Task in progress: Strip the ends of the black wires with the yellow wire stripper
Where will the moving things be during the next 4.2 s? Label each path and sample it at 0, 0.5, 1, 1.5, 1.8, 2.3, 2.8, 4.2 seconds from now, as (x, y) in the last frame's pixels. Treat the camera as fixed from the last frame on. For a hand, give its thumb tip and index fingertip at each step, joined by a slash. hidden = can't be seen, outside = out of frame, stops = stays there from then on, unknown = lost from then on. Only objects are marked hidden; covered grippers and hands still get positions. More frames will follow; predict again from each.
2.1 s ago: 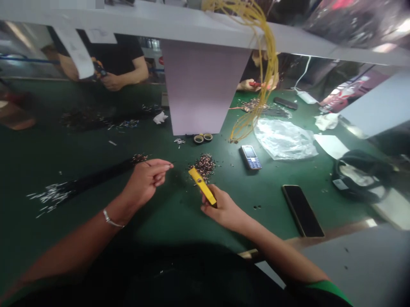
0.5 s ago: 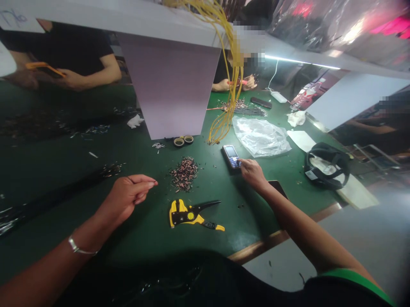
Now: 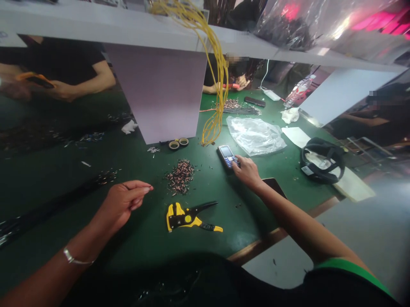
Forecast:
yellow and black wire stripper: (191, 217) (191, 217) (191, 217) (191, 217) (191, 217) (191, 221) (198, 198) (184, 203)
thin black wire with white tip: (114, 179) (115, 180) (115, 180) (117, 180) (116, 182) (117, 183) (112, 184) (119, 186)
left hand: (152, 189)/(153, 188) (152, 188)/(152, 188) (151, 189)/(152, 189) (152, 190)/(153, 190) (153, 190)/(153, 191) (151, 192)/(151, 194) (149, 192)/(148, 194) (155, 197)/(152, 198)
right hand: (233, 162)/(234, 157) (225, 161)/(230, 147) (225, 161)/(227, 146) (225, 160)/(227, 148) (224, 162)/(228, 149) (200, 230)/(192, 211) (198, 207)/(194, 198) (183, 225)/(176, 209)

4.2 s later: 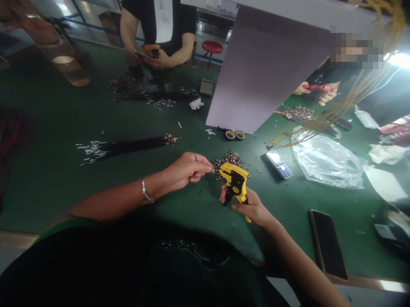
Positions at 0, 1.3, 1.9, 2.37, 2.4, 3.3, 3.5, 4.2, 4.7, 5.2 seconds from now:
yellow and black wire stripper: (237, 188) (235, 188) (234, 187) (234, 190) (233, 190) (230, 189) (229, 190) (253, 188) (241, 187) (236, 188)
thin black wire with white tip: (191, 148) (193, 149) (194, 147) (195, 147) (195, 147) (197, 146) (200, 149) (192, 142) (194, 146) (192, 147)
left hand: (214, 170)/(212, 170) (215, 172)/(213, 171) (215, 172)/(213, 171) (213, 173)/(213, 172) (212, 173)/(213, 172) (211, 171)/(212, 172) (209, 171)/(210, 173) (207, 165)/(207, 166) (211, 167)/(209, 168) (212, 166)/(212, 168)
right hand: (231, 206)/(224, 190) (226, 202)/(222, 192) (225, 200)/(223, 192) (224, 200)/(224, 196) (224, 200)/(224, 196) (221, 202)/(224, 200) (220, 202)/(224, 199) (239, 202)/(240, 198) (230, 199)/(230, 193) (227, 202)/(225, 190)

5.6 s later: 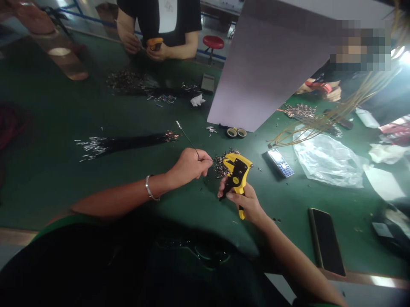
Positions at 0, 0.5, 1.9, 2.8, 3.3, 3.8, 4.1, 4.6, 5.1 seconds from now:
yellow and black wire stripper: (236, 180) (229, 170) (220, 173) (219, 173) (219, 173) (223, 168) (235, 170) (241, 213) (216, 267)
thin black wire with white tip: (193, 146) (197, 151) (192, 157) (193, 157) (195, 157) (196, 151) (190, 143) (185, 145) (174, 172)
left hand: (212, 163)/(212, 168) (210, 165)/(211, 171) (212, 177)/(210, 179) (212, 176)/(209, 180) (215, 176)/(208, 181) (216, 169)/(214, 171) (212, 163)/(212, 164) (217, 183)/(217, 181) (192, 222)/(194, 221)
right hand: (227, 194)/(225, 181) (218, 186)/(216, 171) (220, 188)/(222, 170) (220, 186)/(220, 176) (221, 185)/(221, 178) (221, 181)/(221, 178) (226, 183)/(226, 174) (230, 243)/(222, 215) (196, 302)/(196, 257)

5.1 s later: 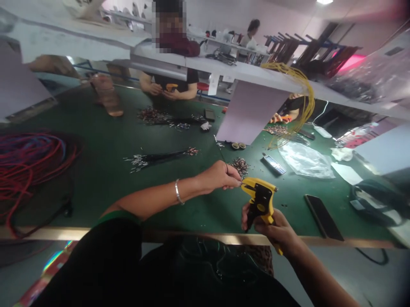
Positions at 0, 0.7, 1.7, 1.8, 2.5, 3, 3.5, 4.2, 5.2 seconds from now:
yellow and black wire stripper: (261, 207) (249, 190) (251, 184) (251, 182) (250, 158) (249, 176) (248, 177) (249, 179) (248, 182)
thin black wire with white tip: (224, 159) (216, 157) (215, 148) (214, 148) (215, 151) stops
left hand: (240, 186)/(240, 186) (235, 175)/(235, 177) (235, 164)/(233, 165) (234, 164)/(232, 165) (232, 166)/(231, 168) (230, 164)/(230, 166) (232, 165)/(231, 167) stops
right hand: (256, 227)/(245, 211) (244, 202)/(238, 194) (253, 200)/(243, 187) (253, 198)/(243, 185) (245, 170)/(241, 161) (248, 190)/(238, 181) (247, 191)/(236, 183) (248, 193)/(237, 186) (244, 192)/(243, 194)

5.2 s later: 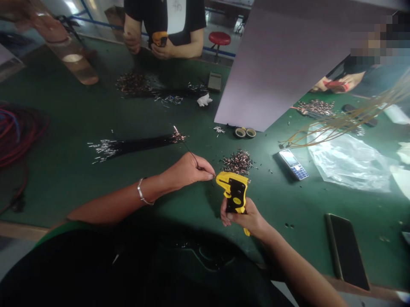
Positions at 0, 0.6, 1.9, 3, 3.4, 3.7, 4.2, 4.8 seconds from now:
yellow and black wire stripper: (236, 199) (235, 195) (243, 186) (241, 190) (251, 189) (252, 188) (253, 187) (242, 193)
thin black wire with white tip: (189, 149) (192, 153) (190, 145) (193, 159) (198, 165) (199, 166) (198, 164) (184, 157)
left hand: (213, 177)/(216, 178) (213, 172)/(216, 175) (211, 166)/(212, 167) (210, 175)/(213, 179) (212, 183)/(217, 189) (213, 185)/(217, 191) (216, 182)/(218, 187) (216, 170)/(217, 174)
right hand: (225, 215)/(225, 213) (223, 211)/(226, 209) (231, 204)/(234, 200) (228, 208)/(224, 193) (233, 208)/(228, 188) (232, 207)/(228, 189) (237, 205)/(234, 190) (235, 216)/(225, 201)

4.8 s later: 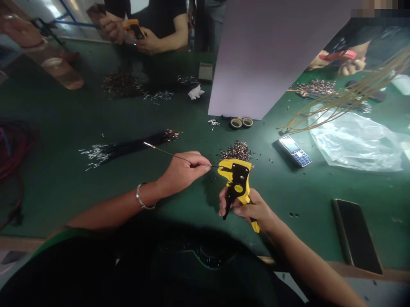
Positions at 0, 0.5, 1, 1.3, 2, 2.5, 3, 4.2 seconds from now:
thin black wire with white tip: (174, 155) (177, 161) (177, 161) (175, 163) (175, 166) (179, 163) (184, 164) (186, 160)
right hand: (233, 212)/(222, 197) (233, 216)/(221, 202) (234, 217)/(221, 203) (234, 217)/(223, 204) (230, 213)/(227, 208) (228, 211)/(228, 208) (224, 210)/(226, 206) (224, 207)/(226, 204)

